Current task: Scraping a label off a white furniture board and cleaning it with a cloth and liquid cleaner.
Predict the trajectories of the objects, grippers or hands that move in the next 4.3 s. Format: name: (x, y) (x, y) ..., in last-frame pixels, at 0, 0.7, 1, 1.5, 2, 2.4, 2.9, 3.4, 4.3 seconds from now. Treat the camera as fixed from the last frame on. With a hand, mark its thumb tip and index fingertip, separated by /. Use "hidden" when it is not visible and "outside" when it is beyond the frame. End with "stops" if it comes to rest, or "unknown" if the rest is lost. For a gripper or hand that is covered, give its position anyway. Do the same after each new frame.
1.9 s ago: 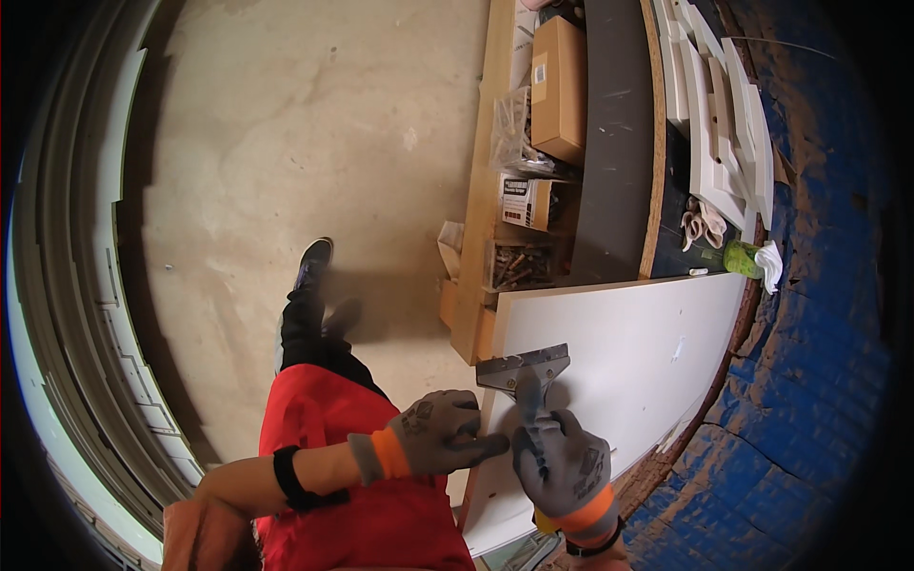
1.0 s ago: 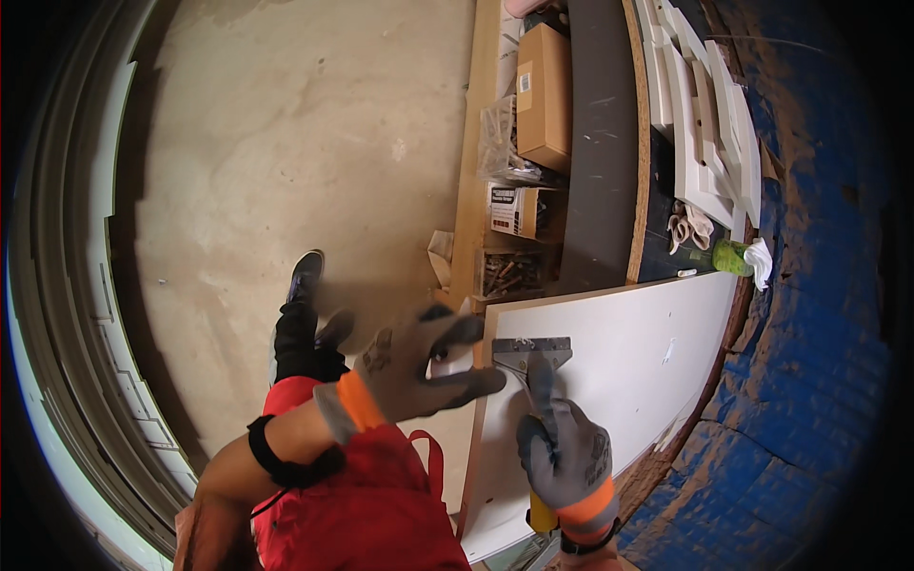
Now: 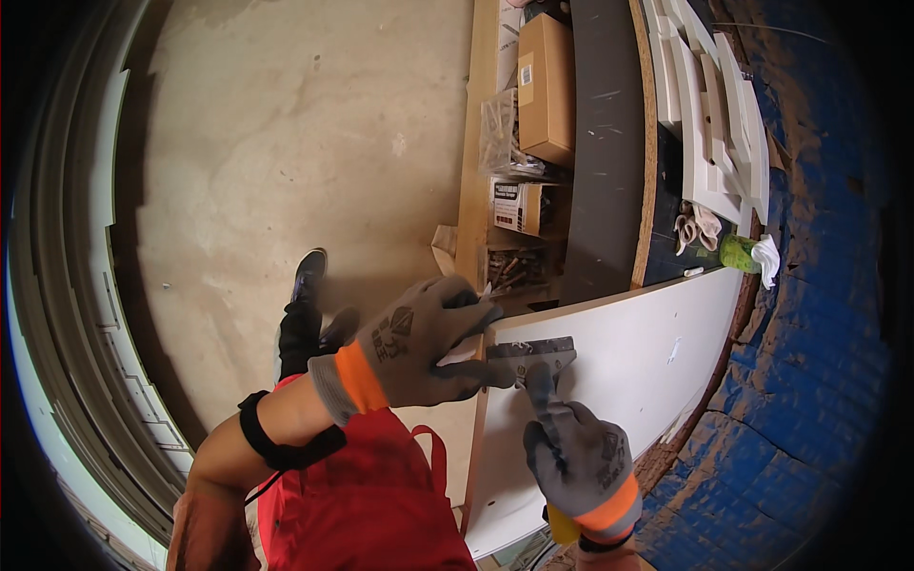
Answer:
metal scraper with yellow handle: (546, 405) (534, 403) (560, 407) (543, 419) (523, 420) (501, 437) (479, 440) (475, 431) (487, 424)
white and red sticker label: (468, 343) (486, 297) (497, 286) (483, 303) (469, 318) (459, 330) (447, 329) (455, 318) (466, 314)
left hand: (467, 382)/(498, 311) (473, 371)/(499, 307) (492, 370)/(501, 308) (500, 346)/(520, 319) (447, 314)/(478, 293) (462, 385)/(486, 326) (457, 377)/(481, 329) (468, 362)/(474, 331) (472, 343)/(490, 318)
right hand: (542, 443)/(537, 407) (529, 438)/(531, 381) (545, 448)/(557, 412) (540, 456)/(542, 417) (514, 453)/(527, 413) (484, 467)/(492, 430) (456, 464)/(485, 409) (447, 448)/(492, 401) (463, 436)/(502, 391)

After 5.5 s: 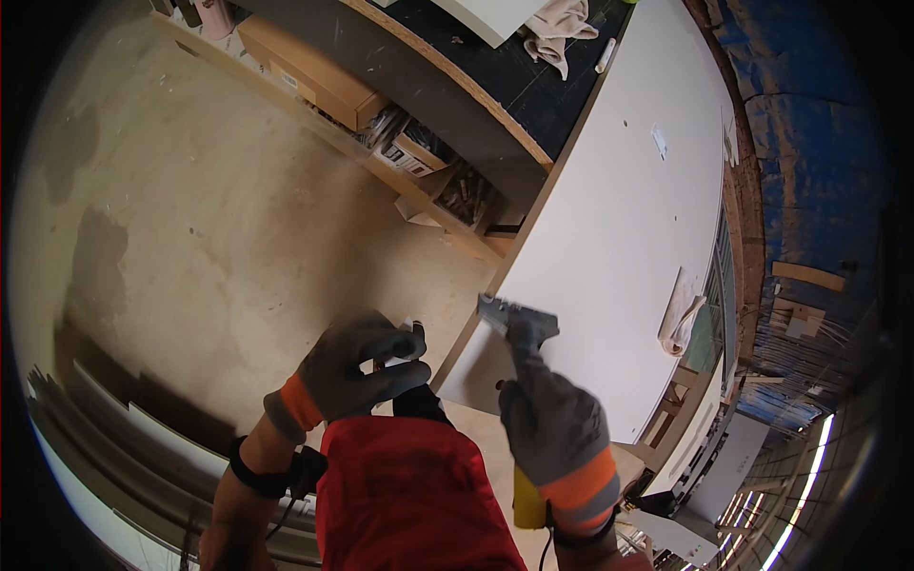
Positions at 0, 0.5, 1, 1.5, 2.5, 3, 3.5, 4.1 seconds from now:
metal scraper with yellow handle: (527, 374) (567, 390) (576, 423) (542, 398) (645, 479) (670, 503) (638, 504) (665, 551)
white and red sticker label: (400, 343) (388, 351) (342, 389) (352, 403) outside (590, 531) (521, 558) outside
left hand: (411, 378)/(420, 348) (378, 346)/(396, 327) (333, 375)/(345, 351) (336, 389)/(350, 362) (514, 569)/(587, 547) (547, 526)/(631, 493) outside/(532, 545) outside
right hand: (520, 392)/(525, 333) (570, 415)/(562, 371) (581, 437)/(573, 402) (555, 400)/(511, 373) (576, 518)/(608, 487) (617, 543)/(648, 491) (597, 542)/(679, 436) (645, 554)/(703, 543)

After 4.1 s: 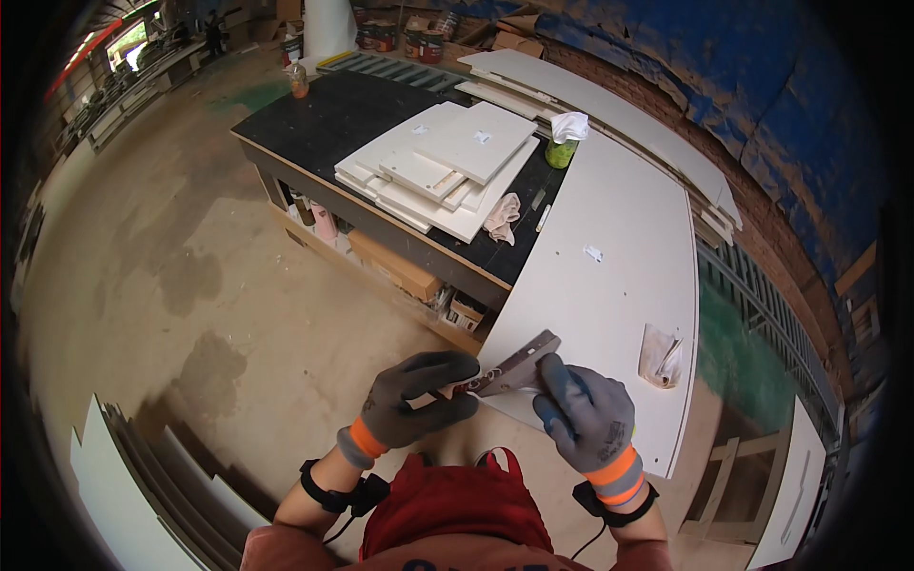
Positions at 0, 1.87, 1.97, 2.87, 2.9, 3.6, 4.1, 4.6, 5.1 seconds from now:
metal scraper with yellow handle: (537, 381) (523, 404) (517, 403) (537, 396) (536, 395) (537, 386) (529, 412) (604, 457) (684, 505)
white and red sticker label: (466, 388) (476, 385) (479, 386) (491, 391) (490, 391) (492, 384) hidden hidden hidden
left hand: (456, 403)/(469, 367) (461, 382)/(467, 367) (467, 383)/(476, 368) (484, 413)/(487, 380) (483, 411)/(486, 380) (437, 397)/(455, 364) (439, 419)/(442, 390) (389, 403)/(378, 358) (587, 496)/(590, 467)
right hand: (548, 409)/(551, 366) (495, 409)/(536, 349) (498, 404)/(541, 350) (515, 405)/(523, 359) (514, 405)/(522, 359) (517, 394)/(511, 362) (512, 415)/(512, 389) (590, 453)/(590, 435) (679, 499)/(676, 484)

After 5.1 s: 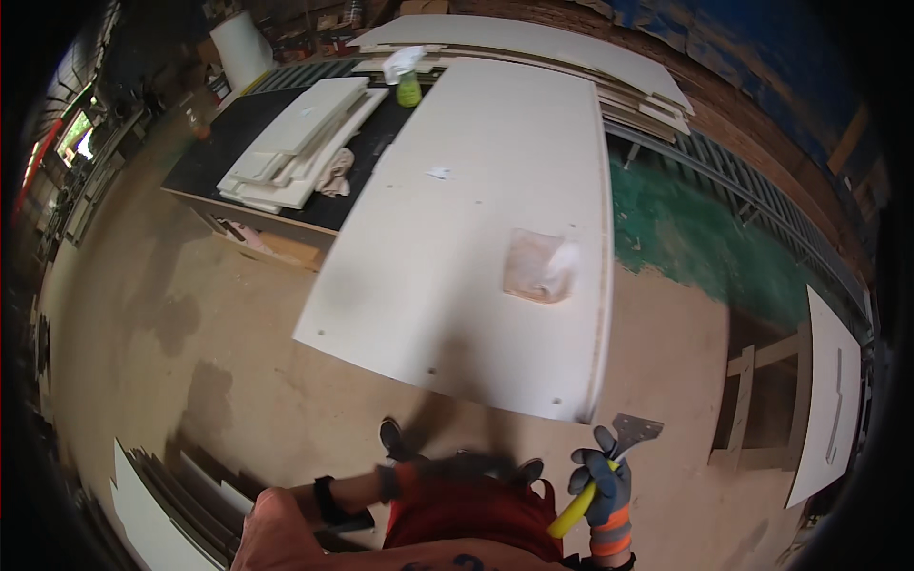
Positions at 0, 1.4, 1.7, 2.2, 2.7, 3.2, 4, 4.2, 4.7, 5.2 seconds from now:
metal scraper with yellow handle: (611, 464) (688, 226) (630, 170) (482, 104) (396, 125) (393, 113) (430, 93) stops
stained off-white cloth: (540, 267) (629, 303) (613, 235) (432, 112) (371, 125) (385, 125) (412, 129) stops
left hand: (466, 451)/(466, 415) (624, 318)/(610, 318) (602, 255)/(582, 262) (414, 159)/(392, 145) (353, 156)/(346, 144) (355, 141)/(334, 143) (361, 240)/(354, 256) (369, 255)/(361, 273) (366, 302)/(370, 308) (541, 188)/(518, 186)
right hand: (596, 456)/(596, 433) (685, 223)/(668, 221) (633, 182)/(609, 180) (490, 114)/(472, 108) (395, 133)/(383, 133) (388, 133)/(369, 123) (565, 212)/(518, 217) (573, 224)/(534, 220) (611, 223)/(584, 219) (635, 158)/(618, 157)

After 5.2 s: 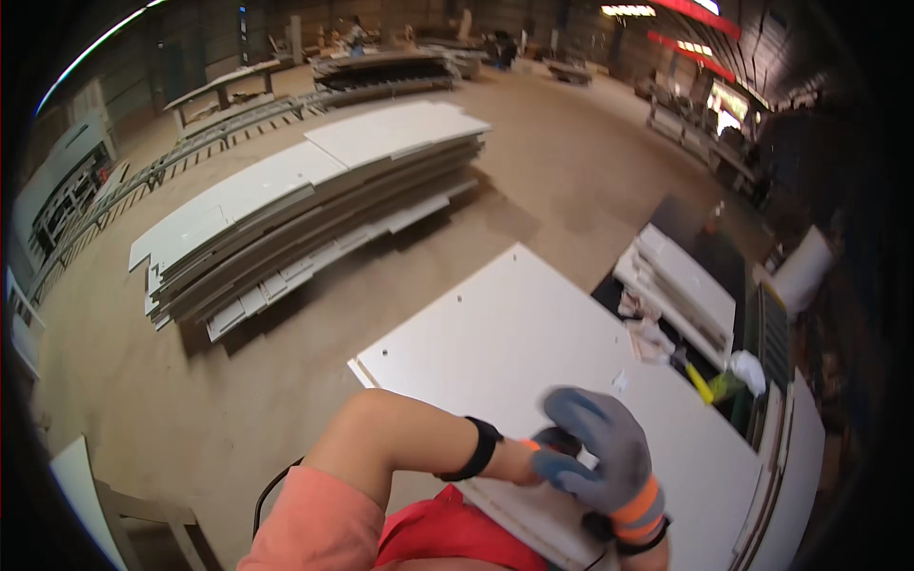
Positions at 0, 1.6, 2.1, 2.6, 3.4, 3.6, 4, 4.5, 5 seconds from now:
left hand: (568, 459)/(578, 438) (678, 433)/(683, 417) (535, 311)/(531, 308) (526, 332)/(525, 334) (576, 561)/(570, 559) outside outside (609, 441)/(612, 439) (675, 463)/(678, 447)
right hand: (535, 458)/(540, 417) (463, 476)/(455, 473) (466, 444)/(489, 395) (462, 470)/(500, 414) (509, 438)/(498, 443) (489, 449)/(485, 452) (495, 446)/(491, 445) (689, 300)/(666, 290) (642, 375)/(648, 366)

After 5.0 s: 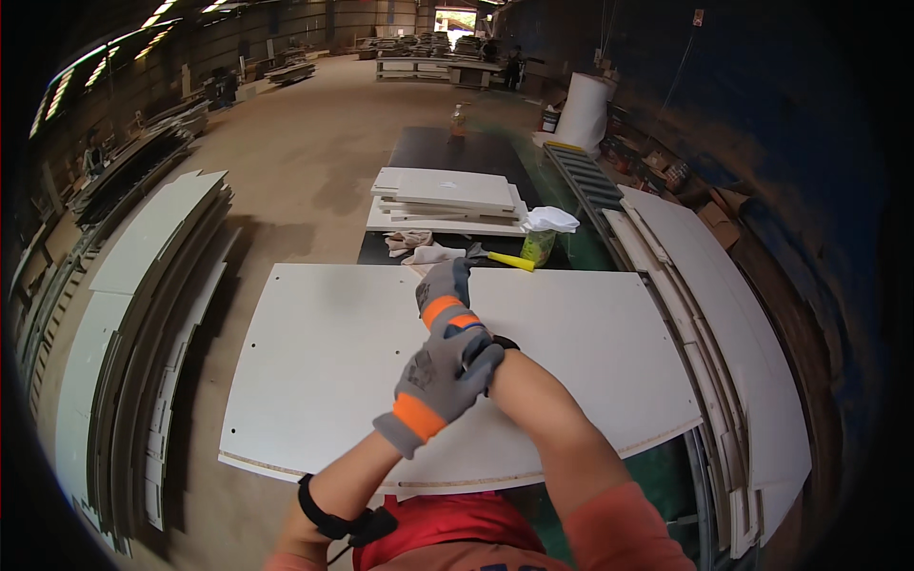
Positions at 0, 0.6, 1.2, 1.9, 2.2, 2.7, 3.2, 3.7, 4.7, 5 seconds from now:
left hand: (492, 360)/(488, 344) (468, 411)/(484, 403) (450, 454)/(457, 430) (509, 419)/(507, 406) (503, 416)/(508, 418) (527, 402)/(501, 406) (535, 399)/(523, 401) (534, 397)/(525, 398) (560, 407)/(569, 376) (500, 405)/(500, 369)
right hand: (437, 302)/(440, 291) (371, 462)/(361, 444) (286, 419)/(270, 396) (458, 303)/(458, 303) (476, 330)/(472, 318) (501, 351)/(493, 334) (540, 335)/(541, 317) (504, 316)/(505, 315) (489, 356)/(492, 346) (524, 267)/(520, 267)

